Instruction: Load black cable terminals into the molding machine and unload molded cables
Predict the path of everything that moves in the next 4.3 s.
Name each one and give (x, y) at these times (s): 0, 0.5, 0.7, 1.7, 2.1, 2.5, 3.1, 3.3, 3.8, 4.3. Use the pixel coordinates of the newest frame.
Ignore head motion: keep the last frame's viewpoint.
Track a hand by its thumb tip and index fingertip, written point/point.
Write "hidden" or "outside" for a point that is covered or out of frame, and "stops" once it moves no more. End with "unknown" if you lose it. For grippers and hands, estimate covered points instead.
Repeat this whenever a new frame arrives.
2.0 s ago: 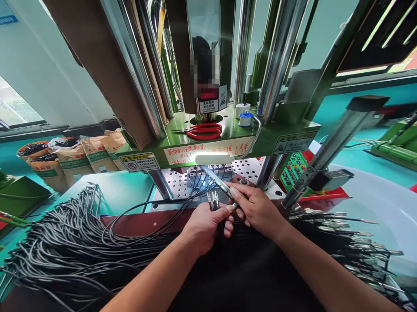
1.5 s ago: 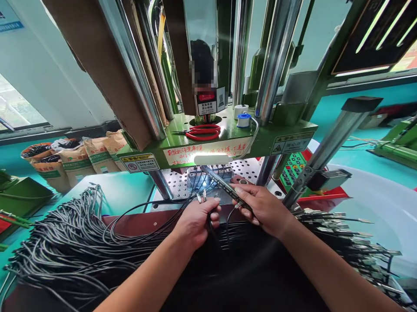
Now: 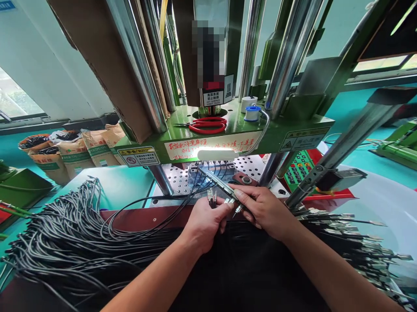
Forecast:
bunch of black cables with metal terminals: (220, 230) (203, 225) (215, 224) (219, 228) (215, 225) stops
left hand: (237, 202)/(229, 214) (205, 188)/(207, 185) (225, 193)/(222, 195) (235, 200)/(228, 206) (206, 196)/(206, 194) (214, 189)/(214, 195) (219, 192)/(221, 199) (220, 192)/(221, 199) (212, 199)/(212, 197) (213, 190)/(207, 197)
right hand: (232, 191)/(224, 186) (234, 198)/(227, 185) (233, 197)/(226, 185) (229, 202)/(222, 190) (234, 198)/(226, 185) stops

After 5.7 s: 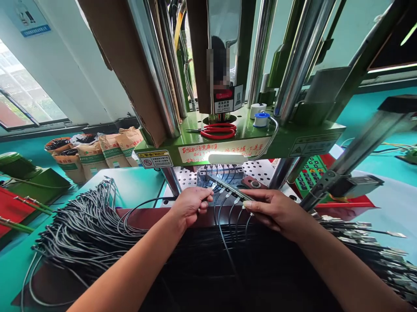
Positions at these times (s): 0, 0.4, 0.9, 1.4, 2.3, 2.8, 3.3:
metal terminal fixture bar: (231, 189) (229, 191) (230, 194) (230, 194) (230, 211) stops
bunch of black cables with metal terminals: (228, 227) (229, 229) (230, 233) (239, 230) (237, 242) stops
bunch of black cables with molded ends: (163, 200) (163, 200) (163, 200) (154, 207) (164, 210) (164, 207) (164, 203)
left hand: (211, 189)/(211, 194) (213, 191)/(214, 197) (213, 191)/(215, 197) (198, 183)/(198, 183) (204, 207)/(200, 205) (204, 208)/(201, 206) (207, 201)/(201, 202)
right hand: (243, 202)/(234, 191) (242, 204)/(233, 192) (241, 208)/(233, 196) (248, 208)/(242, 203) (211, 163)/(210, 170) unknown

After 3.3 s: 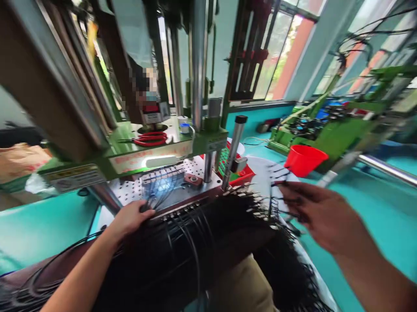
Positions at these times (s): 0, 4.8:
left hand: (156, 211)/(151, 215) outside

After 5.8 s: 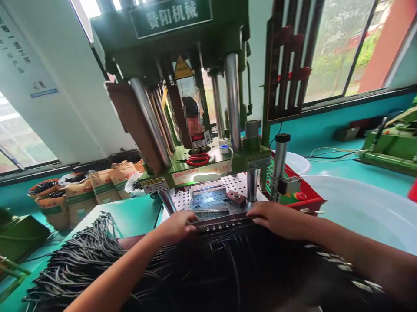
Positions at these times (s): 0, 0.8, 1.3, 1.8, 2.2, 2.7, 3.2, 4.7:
metal terminal fixture bar: (222, 221) hidden hidden hidden hidden hidden (218, 187) (216, 189)
bunch of black cables with metal terminals: (228, 251) hidden hidden (221, 219) (221, 224) (221, 232) (221, 219) (220, 218)

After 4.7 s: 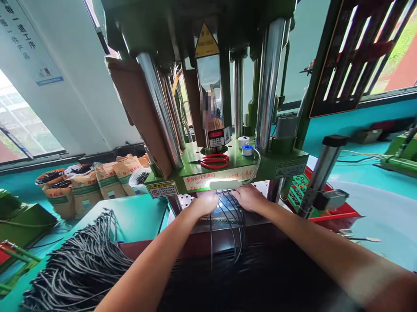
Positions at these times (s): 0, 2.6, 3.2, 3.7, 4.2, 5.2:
bunch of black cables with metal terminals: (231, 225) (230, 235) (230, 235) (230, 235) (230, 235) (203, 244)

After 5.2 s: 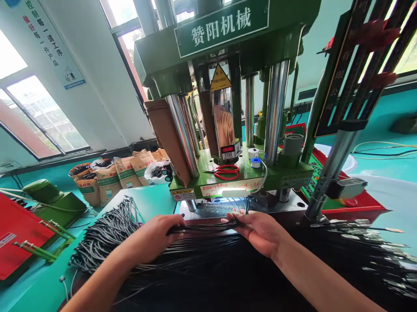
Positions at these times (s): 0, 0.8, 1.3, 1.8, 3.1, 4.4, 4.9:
bunch of black cables with metal terminals: hidden hidden hidden (242, 242) (229, 244) (226, 229) (272, 223)
left hand: (183, 232)/(185, 233) (187, 244)/(188, 216) (206, 293)/(217, 250) (227, 265)/(229, 250) (212, 252)/(215, 257) (210, 238)/(209, 233) (208, 245)/(212, 234)
right hand: (235, 216)/(237, 209) (288, 306)/(258, 240) (285, 244)/(268, 235) (265, 247)/(258, 248) (248, 249)/(250, 250) (250, 239)/(253, 238) (378, 221)/(379, 223)

